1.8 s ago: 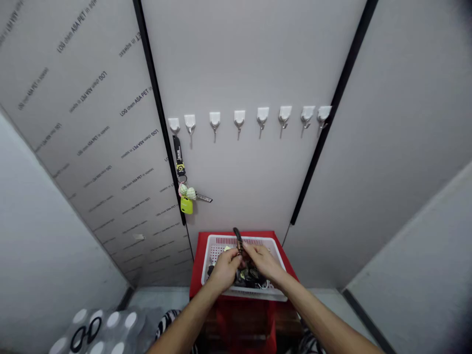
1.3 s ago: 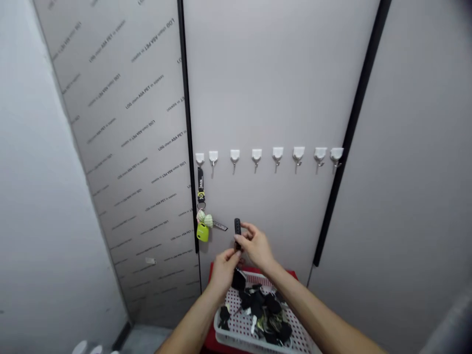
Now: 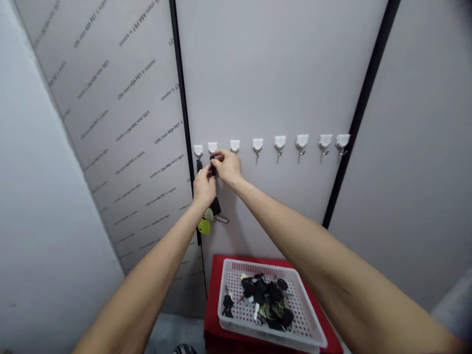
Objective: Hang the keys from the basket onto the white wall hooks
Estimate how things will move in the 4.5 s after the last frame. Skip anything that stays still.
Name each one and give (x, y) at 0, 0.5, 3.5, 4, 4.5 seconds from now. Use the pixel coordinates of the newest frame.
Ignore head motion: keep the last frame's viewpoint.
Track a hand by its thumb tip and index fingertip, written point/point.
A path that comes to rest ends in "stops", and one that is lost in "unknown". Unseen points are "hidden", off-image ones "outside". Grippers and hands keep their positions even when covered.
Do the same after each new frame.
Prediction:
right hand: (213, 159)/(212, 155) (211, 154)/(210, 157) (303, 303)/(298, 303) (294, 304)/(294, 305) (289, 302)/(286, 300)

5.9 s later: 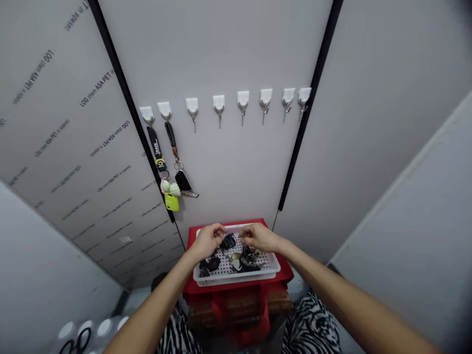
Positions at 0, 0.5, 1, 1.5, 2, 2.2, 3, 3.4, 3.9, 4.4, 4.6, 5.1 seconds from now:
key bunch with large ring and brass charm: hidden hidden hidden hidden hidden hidden hidden hidden (237, 260) (244, 260) (233, 254) (220, 234)
left hand: (222, 239)/(228, 235) (222, 231)/(223, 224) (221, 237)/(222, 233) (220, 234)/(222, 228) (213, 233)/(215, 234) (214, 236)/(215, 236) (216, 243)/(216, 244) (221, 247)/(221, 248) (226, 249)/(227, 249) (236, 266)/(239, 258) (229, 256)/(229, 252) (217, 230)/(212, 227)
right hand: (243, 242)/(239, 242) (225, 235)/(223, 238) (226, 229)/(225, 232) (220, 225)/(221, 228) (227, 236)/(224, 237) (232, 246)/(225, 241) (242, 237)/(240, 239) (247, 267)/(238, 259) (245, 234)/(239, 233) (248, 232)/(243, 231) (250, 236)/(245, 236) (226, 247)/(223, 247)

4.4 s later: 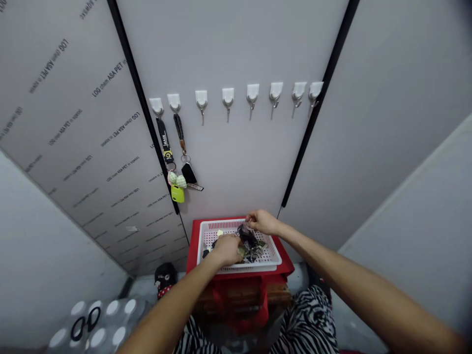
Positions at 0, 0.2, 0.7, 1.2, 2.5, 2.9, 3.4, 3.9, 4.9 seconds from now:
key bunch with large ring and brass charm: (246, 252) (236, 245) (224, 225) (219, 219) (204, 141) stops
key bunch with dark red-marked head: hidden hidden hidden hidden hidden hidden hidden (222, 242) (231, 144)
left hand: (239, 257)/(241, 250) (232, 247)/(232, 244) (222, 222)/(217, 219) (207, 214)/(205, 206) (220, 229)/(224, 224) (221, 248)/(227, 242) (213, 250)/(225, 248) (218, 242)/(225, 234) (226, 144)/(230, 134)
right hand: (251, 225)/(246, 225) (253, 229)/(248, 230) (230, 238)/(227, 238) (228, 205)/(228, 207) (241, 224)/(238, 224) (248, 240)/(241, 232) (246, 244)/(241, 241) (227, 248)/(221, 243) (230, 124)/(230, 130)

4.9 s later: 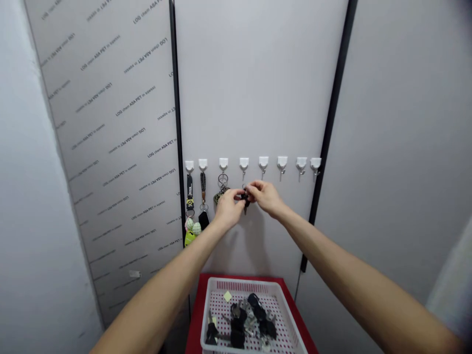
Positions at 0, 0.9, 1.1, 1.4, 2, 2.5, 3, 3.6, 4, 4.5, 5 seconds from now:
small bunch of black-headed keys: hidden (235, 329) (235, 329) (239, 326) (241, 319) (258, 242) (263, 180) (263, 186) stops
key bunch with metal clip and blue-grey head: (256, 305) (256, 305) (256, 305) (256, 305) (256, 305) (256, 305) (256, 305) (256, 305) (251, 302) (259, 288) (270, 276)
left hand: (242, 203)/(246, 194) (230, 310)/(235, 299) (227, 325)/(236, 315) (229, 328)/(235, 318) (229, 321)/(233, 316) (254, 253)/(257, 242) (263, 191)/(262, 177) (239, 280)/(240, 266) (235, 317)/(237, 309) (249, 295)/(250, 281) (264, 278)/(265, 274)
right hand: (247, 188)/(246, 192) (251, 306)/(245, 304) (253, 326)/(245, 316) (250, 326)/(246, 332) (252, 317)/(249, 325) (262, 233)/(262, 240) (267, 170)/(266, 174) (265, 266)/(259, 263) (257, 304)/(258, 307) (263, 281)/(261, 287) (273, 263)/(272, 271)

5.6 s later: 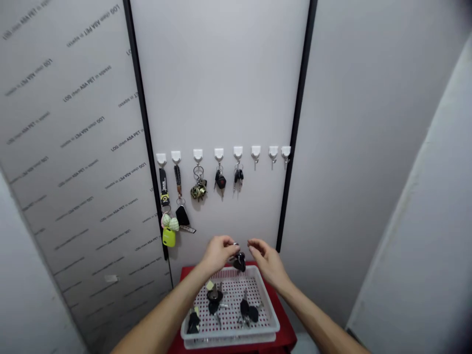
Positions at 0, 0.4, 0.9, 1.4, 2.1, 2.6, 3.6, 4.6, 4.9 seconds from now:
key bunch with metal clip and blue-grey head: (238, 260) (258, 209) (256, 185) stops
bunch of black and silver keys: (215, 300) (215, 300) (215, 300) (214, 299) (219, 286) (247, 232) (272, 172) stops
key bunch with two round black heads: (249, 312) (249, 312) (249, 312) (249, 312) (249, 312) (249, 312) (249, 312) (245, 314) (243, 301)
left hand: (238, 247)/(238, 251) (251, 196)/(252, 193) (244, 202)/(245, 197) (210, 298)/(215, 291) (216, 279)/(222, 281) (239, 233)/(243, 228) (241, 260)/(243, 252) (237, 324)/(240, 323) (235, 301)/(239, 300)
right hand: (248, 248)/(245, 245) (258, 199)/(254, 205) (257, 172)/(253, 177) (239, 291)/(233, 284) (226, 283)/(221, 281) (250, 221)/(248, 225) (276, 204)/(273, 199) (249, 322)/(248, 319) (245, 301)/(237, 296)

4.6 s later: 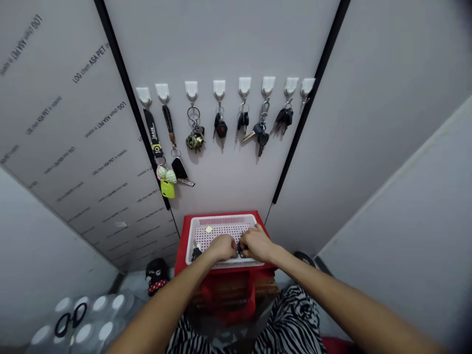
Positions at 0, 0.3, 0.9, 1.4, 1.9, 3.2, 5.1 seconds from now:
key bunch with large ring and brass charm: (195, 135) (195, 135) (195, 135) (195, 135) (195, 135) (195, 135) (204, 209)
key bunch with two round black heads: (241, 249) (240, 240) (281, 152) (298, 118) stops
left hand: (234, 256)/(236, 255) (233, 240)/(237, 239) (260, 180)/(260, 176) (243, 206)/(244, 204) (223, 270)/(224, 260) (211, 235)/(211, 223) unknown
right hand: (245, 254)/(244, 252) (242, 240)/(235, 236) (292, 139)/(287, 144) (314, 101)/(306, 109) (243, 252)/(240, 256) (228, 233)/(227, 237) (202, 188)/(204, 194)

